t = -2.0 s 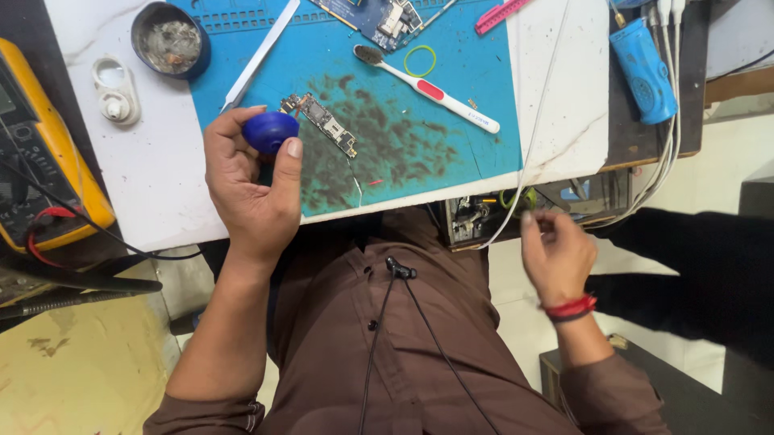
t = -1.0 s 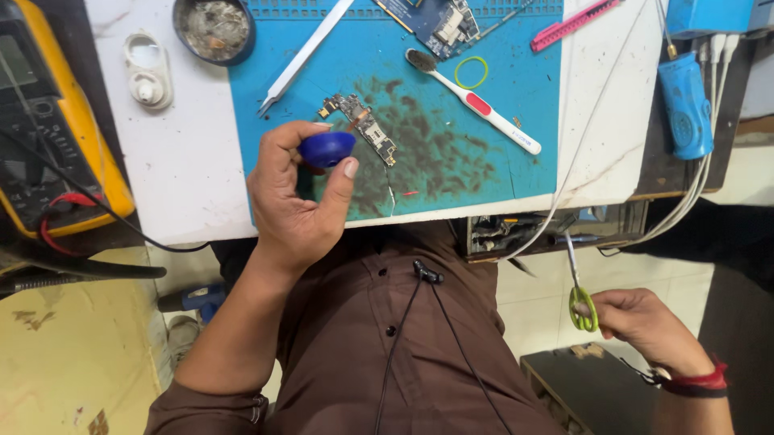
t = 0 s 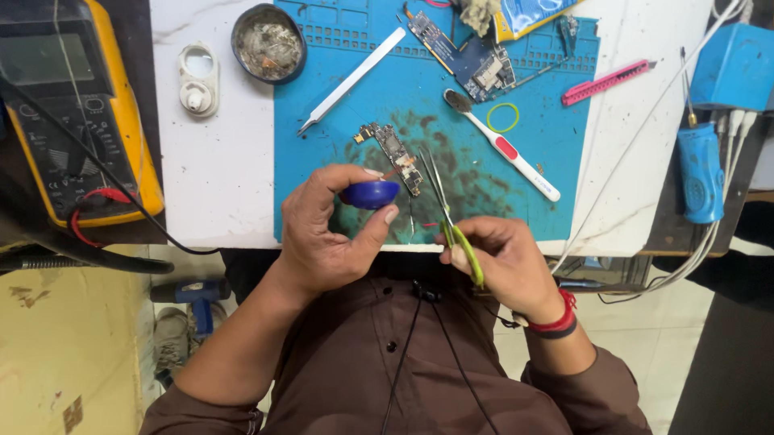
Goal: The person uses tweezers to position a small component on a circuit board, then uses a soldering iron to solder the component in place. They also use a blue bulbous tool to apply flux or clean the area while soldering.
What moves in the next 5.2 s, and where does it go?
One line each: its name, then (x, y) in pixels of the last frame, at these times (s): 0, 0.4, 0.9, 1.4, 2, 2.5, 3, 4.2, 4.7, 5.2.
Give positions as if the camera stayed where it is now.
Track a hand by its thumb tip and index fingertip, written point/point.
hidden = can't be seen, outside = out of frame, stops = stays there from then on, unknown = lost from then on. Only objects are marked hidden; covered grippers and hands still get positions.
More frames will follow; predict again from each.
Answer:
blue round desoldering wick spool: (370, 193) (371, 191) (373, 194) (370, 189) (370, 195) (377, 197) (368, 189) (366, 185) (352, 160) (365, 190)
green-handled scissors: (451, 230) (443, 220) (440, 218) (440, 220) (441, 221) (440, 222) (440, 224) (471, 195) (536, 100) (553, 125)
left hand: (392, 207)/(371, 176) (392, 207)/(370, 173) (394, 209)/(373, 177) (392, 205)/(371, 172) (388, 208)/(377, 180) (391, 211)/(398, 187) (379, 208)/(387, 187) (381, 201)/(387, 182) (374, 179)/(360, 143) (382, 208)/(367, 167)
right hand: (455, 255)/(445, 239) (445, 249)/(436, 236) (442, 245)/(437, 238) (442, 243)/(441, 240) (443, 247)/(440, 243) (443, 248)/(439, 243) (441, 254)/(442, 246) (459, 215)/(459, 205) (525, 128)/(550, 123) (539, 148)/(541, 133)

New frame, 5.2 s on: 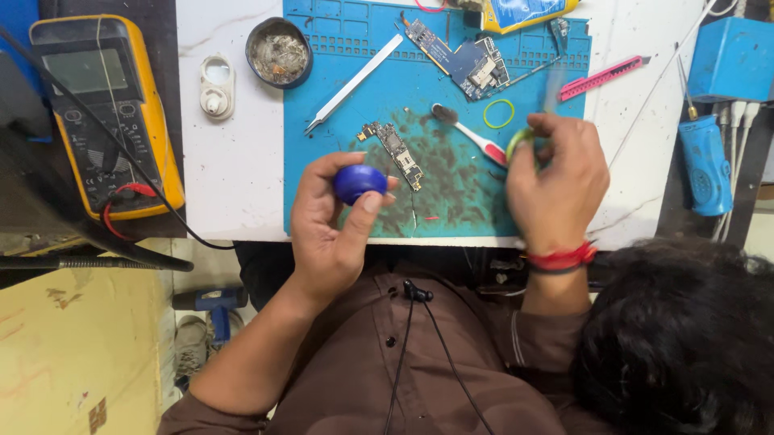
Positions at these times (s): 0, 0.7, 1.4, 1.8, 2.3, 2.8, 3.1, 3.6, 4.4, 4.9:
blue round desoldering wick spool: (360, 184) (387, 216) (569, 278) (557, 270) hidden hidden hidden hidden hidden hidden
green-handled scissors: (542, 121) (557, 133) stops
metal tweezers: (356, 82) (356, 82) (356, 82) (356, 82) (354, 79) (437, 239) (478, 156) (450, 160) (469, 163) (464, 178)
workbench tool drawer: (520, 271) (520, 271) (520, 271) (557, 270) (549, 261) hidden hidden hidden hidden hidden
left hand: (376, 199)/(361, 161) (410, 232)/(396, 197) (463, 278)/(467, 245) (371, 221)/(365, 199) (345, 101)/(330, 87) (411, 241)/(416, 231) (371, 185)/(345, 138) (381, 179)/(346, 115) (390, 186)/(366, 158) (383, 187)/(375, 147)
right hand: (528, 143)/(530, 128) (507, 187)/(515, 157) (562, 287)/(578, 280) (504, 292)/(511, 295) (511, 262)/(521, 269) (443, 250)/(448, 219) (458, 160)/(465, 138) (433, 162)/(439, 141) (450, 156)/(452, 146) (435, 176)/(445, 161)

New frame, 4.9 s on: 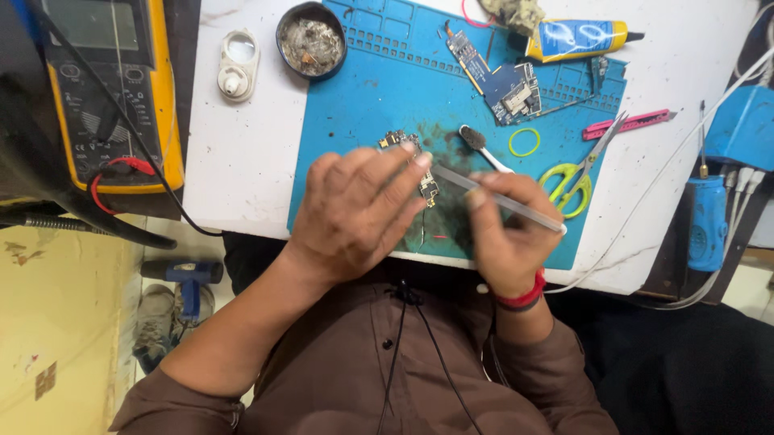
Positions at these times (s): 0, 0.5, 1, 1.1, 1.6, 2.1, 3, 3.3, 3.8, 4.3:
metal tweezers: (496, 198) (269, 264) (211, 386) (167, 375) (241, 156) (360, 136) (370, 140) (364, 134) stops
soldering iron: hidden hidden hidden outside (555, 165) (489, 215) (492, 227) (485, 229) stops
left hand: (419, 200)/(420, 159) (344, 256)/(323, 231) (254, 387)/(207, 351) (202, 378)/(140, 347) (324, 170)/(308, 149) (418, 140)/(401, 128) (417, 139)/(402, 132) stops
right hand: (472, 194)/(485, 181) (368, 58)/outside outside outside (559, 161)/(567, 142) (475, 204)/(486, 190) (469, 208)/(479, 197) (464, 206)/(474, 195) stops

